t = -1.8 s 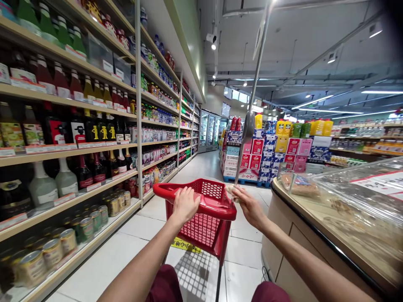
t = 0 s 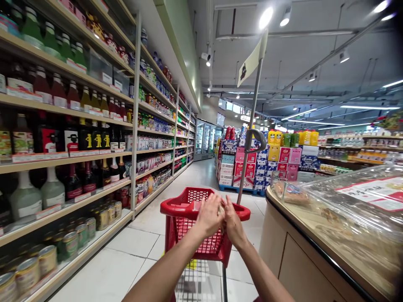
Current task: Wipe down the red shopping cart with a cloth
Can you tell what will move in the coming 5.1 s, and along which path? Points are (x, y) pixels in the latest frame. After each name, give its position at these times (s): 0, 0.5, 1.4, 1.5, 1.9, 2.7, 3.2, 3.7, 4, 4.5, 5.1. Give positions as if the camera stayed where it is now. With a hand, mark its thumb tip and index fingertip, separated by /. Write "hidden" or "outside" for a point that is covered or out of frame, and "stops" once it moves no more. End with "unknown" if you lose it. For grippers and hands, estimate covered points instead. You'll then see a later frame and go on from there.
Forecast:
red shopping cart: (198, 225) (198, 226) (200, 229) (200, 230) (199, 228) (200, 228) (207, 228) (209, 228) (209, 228) (206, 227) (210, 227)
small whitish cloth: (222, 207) (207, 206) (218, 213) (221, 213) (226, 212) (225, 212) (194, 201) (215, 204) (201, 202) (223, 208) (195, 199)
left hand: (221, 214)/(221, 200) (203, 209)/(205, 204) (212, 209)/(213, 207) (214, 212)/(217, 208) (215, 209)/(218, 210) (217, 209)/(220, 210) (208, 204)/(211, 203) (214, 205)/(218, 205) (212, 205)/(217, 205) (216, 208)/(220, 208) (200, 203)/(205, 198)
right hand: (227, 211)/(226, 197) (225, 214)/(223, 204) (227, 219)/(224, 208) (227, 219)/(224, 209) (229, 217)/(228, 203) (234, 211)/(232, 201) (239, 216)/(240, 204) (241, 217)/(241, 206) (242, 217)/(236, 212) (241, 217)/(240, 205) (231, 214)/(228, 204)

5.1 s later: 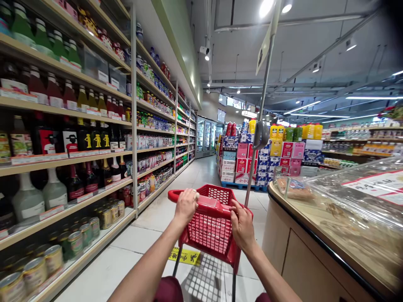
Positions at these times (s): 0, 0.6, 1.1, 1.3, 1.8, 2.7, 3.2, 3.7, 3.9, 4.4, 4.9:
red shopping cart: (210, 225) (210, 227) (211, 224) (212, 223) (201, 223) (197, 225) (200, 222) (200, 225) (202, 225) (204, 221) (206, 223)
small whitish cloth: (195, 196) (205, 201) (205, 205) (220, 211) (216, 217) (227, 220) (235, 221) (219, 220) (237, 218) (234, 241) (236, 230)
left hand: (200, 200)/(205, 195) (205, 206)/(208, 202) (206, 207)/(209, 206) (216, 212)/(218, 211) (221, 218)/(224, 211) (229, 226)/(233, 215) (225, 229)/(229, 217) (223, 225)/(227, 213) (226, 226)/(231, 215) (233, 249)/(241, 244) (229, 242)/(238, 238)
right hand: (232, 212)/(229, 201) (226, 210)/(223, 206) (241, 203)/(235, 204) (241, 206)/(236, 200) (242, 213)/(235, 205) (252, 218)/(244, 205) (240, 221)/(233, 216) (248, 219)/(243, 216) (245, 222)/(239, 214) (253, 223)/(246, 218) (257, 224)/(249, 221)

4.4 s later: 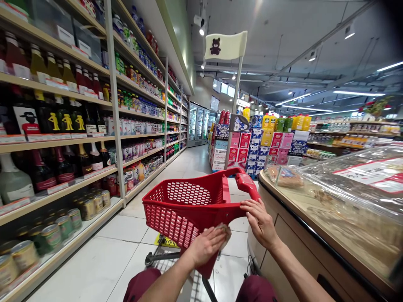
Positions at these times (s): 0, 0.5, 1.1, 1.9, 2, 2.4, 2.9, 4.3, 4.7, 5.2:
red shopping cart: (194, 214) (196, 215) (196, 216) (200, 220) (201, 222) (199, 220) (193, 225) (200, 227) (203, 226) (204, 224)
small whitish cloth: (225, 232) (228, 220) (226, 224) (216, 213) (220, 216) (218, 212) (216, 213) (152, 222) (156, 219) (180, 219)
left hand: (224, 241)/(233, 234) (220, 234)/(229, 229) (227, 233)/(237, 229) (213, 217)/(217, 209) (221, 218)/(226, 208) (216, 216)/(221, 205) (206, 218)/(212, 208) (149, 227)/(157, 215) (155, 225)/(164, 212) (170, 224)/(177, 214)
right hand: (247, 214)/(239, 209) (251, 215)/(242, 212) (252, 216)/(243, 212) (245, 216)/(239, 206) (249, 216)/(242, 207) (241, 209)/(237, 201) (224, 215)/(219, 206) (200, 230)/(198, 219) (211, 222)/(207, 215) (206, 228)/(199, 220)

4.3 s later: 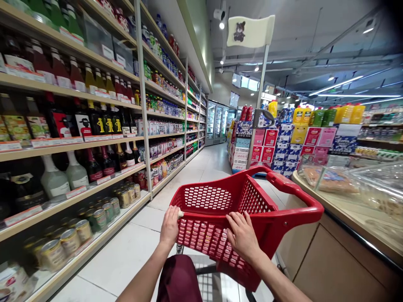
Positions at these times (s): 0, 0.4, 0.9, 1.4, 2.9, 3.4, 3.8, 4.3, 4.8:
red shopping cart: (228, 225) (231, 224) (235, 222) (227, 219) (228, 216) (227, 211) (232, 210) (230, 213) (229, 216)
small whitish cloth: (179, 214) (184, 212) (206, 214) (205, 212) (221, 210) (214, 205) (199, 203) (202, 209) (200, 211)
left hand: (178, 219)/(184, 208) (183, 217)/(191, 207) (196, 218)/(203, 209) (201, 216)/(209, 209) (233, 212)/(241, 204) (217, 207)/(221, 205) (200, 208)/(207, 200) (196, 210)/(204, 202) (198, 217)/(208, 207)
right hand: (228, 227)/(225, 217) (240, 221)/(235, 213) (236, 227)/(228, 217) unknown

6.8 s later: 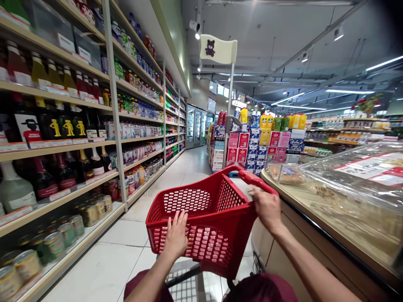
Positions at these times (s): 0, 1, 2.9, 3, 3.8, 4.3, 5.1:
red shopping cart: (203, 222) (204, 220) (211, 221) stops
small whitish cloth: (253, 191) (230, 207) (158, 226) (158, 226) (177, 219) (211, 212) (170, 224)
left hand: (181, 236)/(187, 214) (184, 238)/(188, 215) (177, 227)/(174, 221) (177, 227)/(175, 219) (161, 242)/(167, 219) (180, 245)/(186, 220) unknown
right hand: (249, 200)/(245, 190) (241, 209)/(235, 202) (162, 231)/(158, 220) (166, 231)/(158, 222) (186, 226)/(179, 217) (214, 225)/(206, 216) (175, 244)/(167, 236)

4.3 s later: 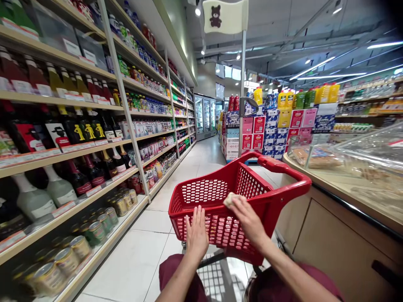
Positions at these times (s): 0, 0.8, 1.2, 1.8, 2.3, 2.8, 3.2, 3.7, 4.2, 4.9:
small whitish cloth: (230, 200) (190, 213) (209, 209) (228, 217) (248, 209) (270, 214) (277, 206) (283, 184) (249, 192) (244, 195)
right hand: (235, 214)/(226, 205) (197, 232)/(188, 225) (216, 231)/(207, 222) (235, 228)/(227, 219) (256, 225)/(245, 216) (284, 222)/(272, 212) (294, 219)/(281, 207) (280, 199)/(267, 186) (264, 202)/(251, 192) (250, 207)/(238, 196)

